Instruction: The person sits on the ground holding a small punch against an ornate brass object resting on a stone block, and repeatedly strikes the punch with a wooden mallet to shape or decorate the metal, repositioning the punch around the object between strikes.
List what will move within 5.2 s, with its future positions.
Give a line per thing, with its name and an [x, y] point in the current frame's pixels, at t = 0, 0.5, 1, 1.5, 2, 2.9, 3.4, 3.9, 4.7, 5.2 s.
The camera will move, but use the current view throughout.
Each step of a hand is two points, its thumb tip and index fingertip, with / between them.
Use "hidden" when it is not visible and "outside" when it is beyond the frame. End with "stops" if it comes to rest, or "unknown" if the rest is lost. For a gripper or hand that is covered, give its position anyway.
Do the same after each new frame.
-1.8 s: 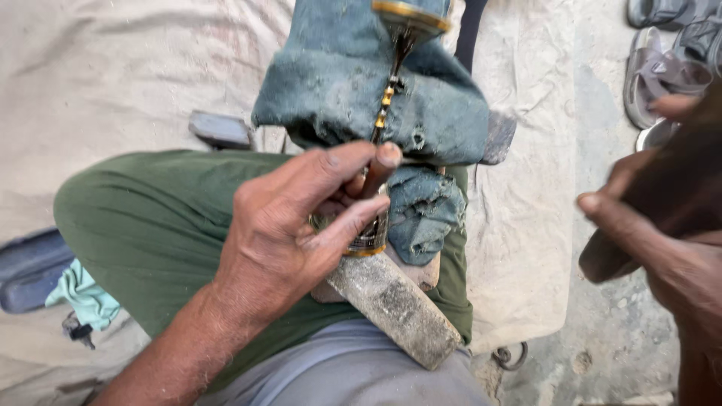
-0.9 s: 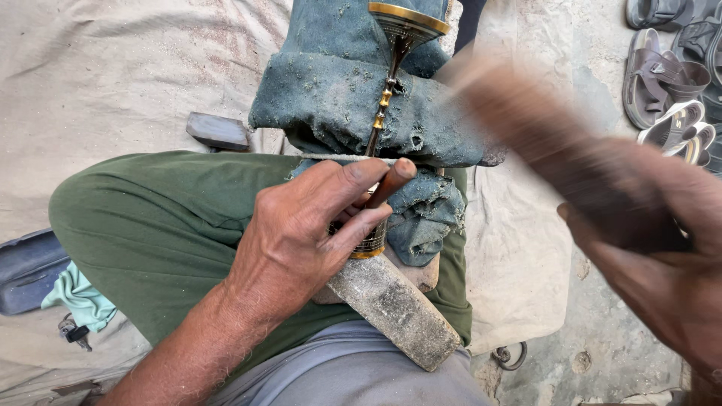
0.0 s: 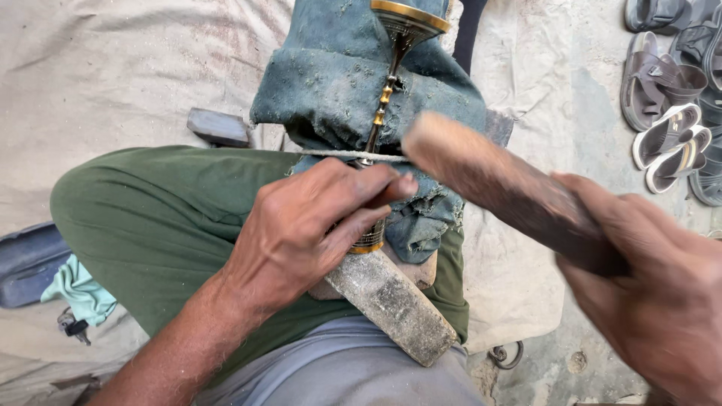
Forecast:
small brown metal punch: [394, 192] [323, 202] [335, 200] [361, 190] [372, 202] [372, 204] [375, 195] [375, 197] [378, 201] [344, 206]
wooden mallet stick: [513, 192] [424, 178] [540, 241] [539, 162] [515, 185] [510, 199] [530, 153] [555, 161] [555, 173] [638, 167]
ornate brass goblet: [368, 231] [363, 203] [360, 214] stops
left hand: [377, 219]/[388, 177] [323, 230]/[326, 187] [350, 230]/[345, 185] [371, 225]/[362, 173] [374, 224]/[366, 177] [377, 222]/[369, 179] [377, 220]/[366, 178] [377, 225]/[365, 181] [376, 225]/[367, 179] [358, 224]/[346, 185]
right hand: [546, 243]/[559, 182] [412, 260]/[404, 198] [428, 248]/[450, 229] [490, 263]/[510, 211] [570, 245]/[569, 162] [567, 251]/[554, 172] [559, 232]/[545, 172] [557, 234]/[554, 183] [554, 236]/[562, 177] [568, 220]/[590, 172]

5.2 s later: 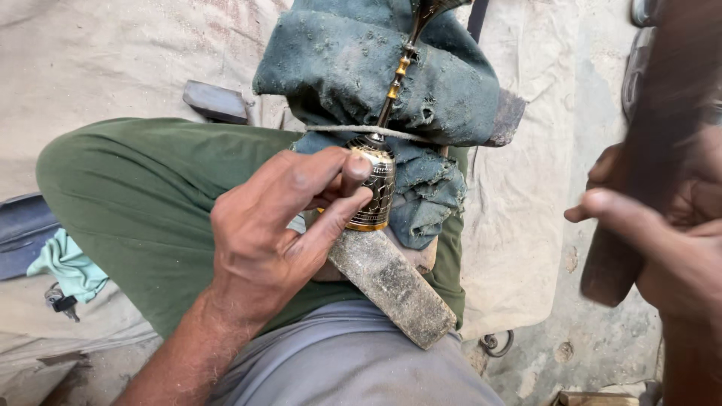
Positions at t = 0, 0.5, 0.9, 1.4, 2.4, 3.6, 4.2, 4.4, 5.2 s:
small brown metal punch: [353, 175] [354, 167] [368, 166] [371, 167] [383, 171] [370, 161] [349, 153] [341, 134] [324, 161]
wooden mallet stick: [654, 147] [510, 161] [538, 153] [522, 169] [550, 163] [712, 144] [701, 158] [712, 146] [444, 144]
ornate brass goblet: [372, 183] [372, 183] [372, 183] [372, 183] [372, 183] [372, 183] [372, 183] [372, 183] [353, 180]
left hand: [366, 195]/[357, 152] [366, 196]/[354, 144] [371, 199]/[364, 142] [371, 201]/[368, 145] [372, 202]/[383, 151] [365, 200]/[374, 142] [356, 190]/[354, 130] [357, 184]/[344, 124] [329, 191]/[332, 142]
right hand: [578, 201]/[603, 153] [568, 221]/[563, 138] [568, 211]/[561, 131] [577, 225]/[574, 148] [579, 216]/[607, 166] [586, 193]/[648, 98] [603, 177]/[656, 131] [594, 197]/[613, 127] [457, 237]/[463, 191]

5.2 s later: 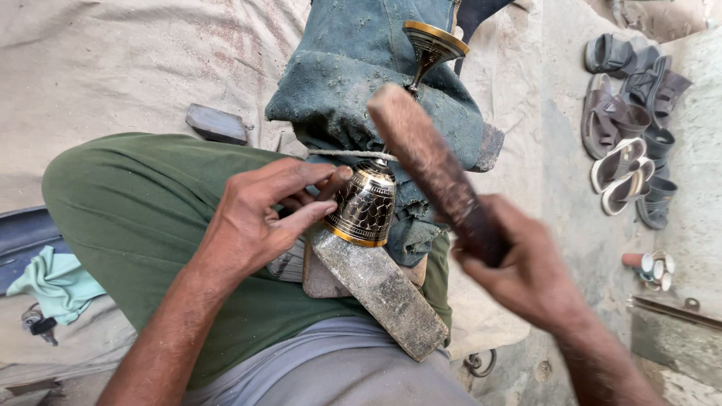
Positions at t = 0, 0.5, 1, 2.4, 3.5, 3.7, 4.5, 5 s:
small brown metal punch: [334, 184] [352, 189] [405, 172] [410, 175] [407, 173] [408, 174] [412, 180] [394, 142]
wooden mallet stick: [435, 171] [463, 191] [544, 131] [597, 129] [642, 127] [555, 137] [509, 177] [575, 121]
left hand: [337, 211]/[342, 168] [361, 217]/[362, 174] [400, 203]/[411, 151] [401, 207]/[411, 158] [397, 201]/[406, 152] [396, 202]/[410, 156] [394, 206]/[411, 163] [388, 185]/[398, 123]
right hand: [447, 254]/[452, 213] [434, 251]/[444, 217] [510, 230]/[525, 194] [559, 208]/[557, 180] [567, 203]/[576, 179] [576, 205]/[583, 170] [569, 211]/[570, 179] [543, 199]/[556, 179]

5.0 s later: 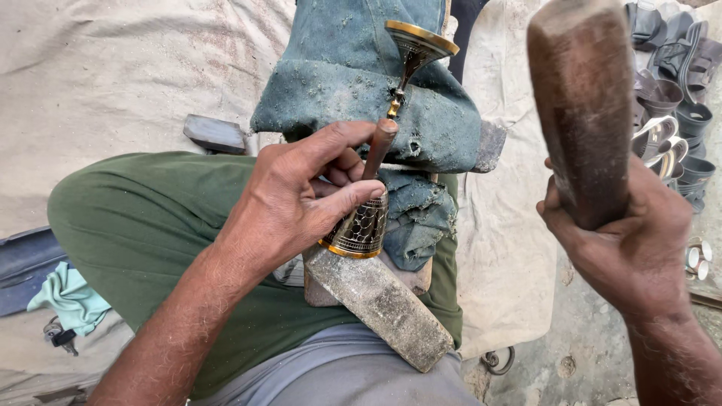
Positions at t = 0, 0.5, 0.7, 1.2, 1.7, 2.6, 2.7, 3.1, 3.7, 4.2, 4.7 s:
small brown metal punch: [378, 149] [389, 150] [390, 151] [391, 152] [389, 157] [404, 160] [405, 162] [406, 163] [410, 170] [411, 175] [410, 177]
wooden mallet stick: [583, 113] [623, 85] [510, 134] [669, 87] [587, 123] [510, 143] [605, 118] [544, 135] [520, 166] [594, 143] [656, 156]
left hand: [375, 195]/[381, 129] [381, 195]/[395, 128] [382, 195]/[394, 126] [381, 195]/[396, 127] [380, 197]/[396, 134] [394, 201]/[410, 137] [393, 202]/[409, 139] [394, 204]/[413, 141] [394, 205]/[424, 146] [393, 205]/[417, 149] [389, 207]/[418, 154]
right hand: [550, 200]/[563, 177] [589, 176]/[599, 144] [585, 179]/[584, 154] [574, 170]/[583, 137] [595, 188]/[600, 146] [567, 193]/[576, 168] [565, 191]/[572, 168] [573, 200]/[580, 171] [573, 201]/[578, 190] [570, 201]/[581, 185] [565, 200]/[572, 181]

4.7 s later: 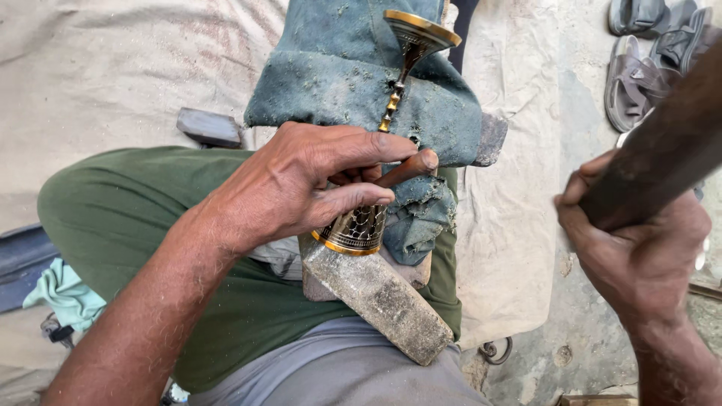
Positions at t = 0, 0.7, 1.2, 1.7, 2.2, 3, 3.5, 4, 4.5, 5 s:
small brown metal punch: [407, 170] [421, 167] [417, 166] [423, 166] [423, 170] [427, 173] [427, 179] [422, 184] [441, 177] [289, 105]
wooden mallet stick: [660, 147] [519, 156] [596, 136] [598, 136] [510, 171] [561, 164] [650, 162] [524, 194] [619, 223] [499, 232]
left hand: [386, 201]/[416, 147] [410, 201]/[426, 144] [405, 202]/[418, 145] [407, 201]/[431, 141] [406, 203]/[433, 147] [404, 210]/[441, 157] [405, 214]/[444, 163] [401, 215]/[445, 168] [417, 209]/[440, 170] [318, 147]/[309, 111]
right hand: [566, 192]/[572, 173] [568, 206]/[578, 185] [557, 201]/[565, 183] [557, 206]/[561, 185] [546, 206]/[553, 191] [552, 215]/[563, 194] [557, 210]/[560, 189] [556, 218]/[568, 206] [545, 225]/[581, 206] [457, 259]/[470, 233]

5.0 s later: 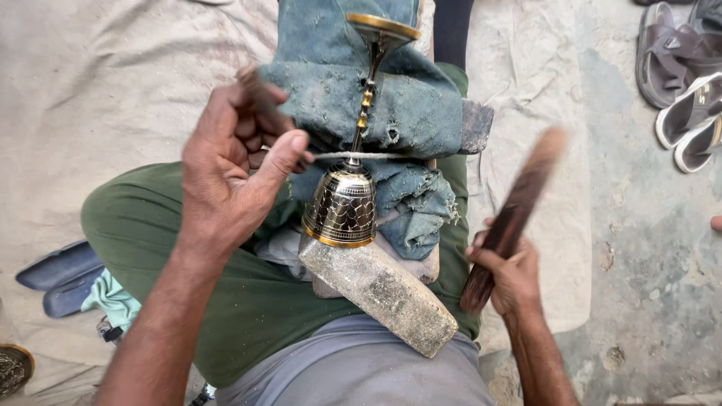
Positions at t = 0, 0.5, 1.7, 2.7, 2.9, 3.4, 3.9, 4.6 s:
small brown metal punch: [266, 106] [272, 139] hidden hidden hidden hidden hidden [315, 156]
wooden mallet stick: [513, 220] [465, 224] [468, 231] [520, 281] [525, 290] [540, 299] [504, 281] [494, 262]
left hand: [299, 143]/[286, 110] [291, 133]/[293, 137] [292, 126]/[296, 123] [314, 150]/[327, 151] [317, 150]/[335, 148] [272, 78]/[283, 68] [311, 150]/[310, 141] [338, 196]/[325, 145]
right hand: [470, 251]/[483, 224] [440, 238]/[452, 228] [441, 244]/[452, 233] [486, 290]/[498, 274] [490, 304]/[505, 290] [498, 318]/[514, 302] [474, 303]/[485, 289] [472, 285]/[476, 264]

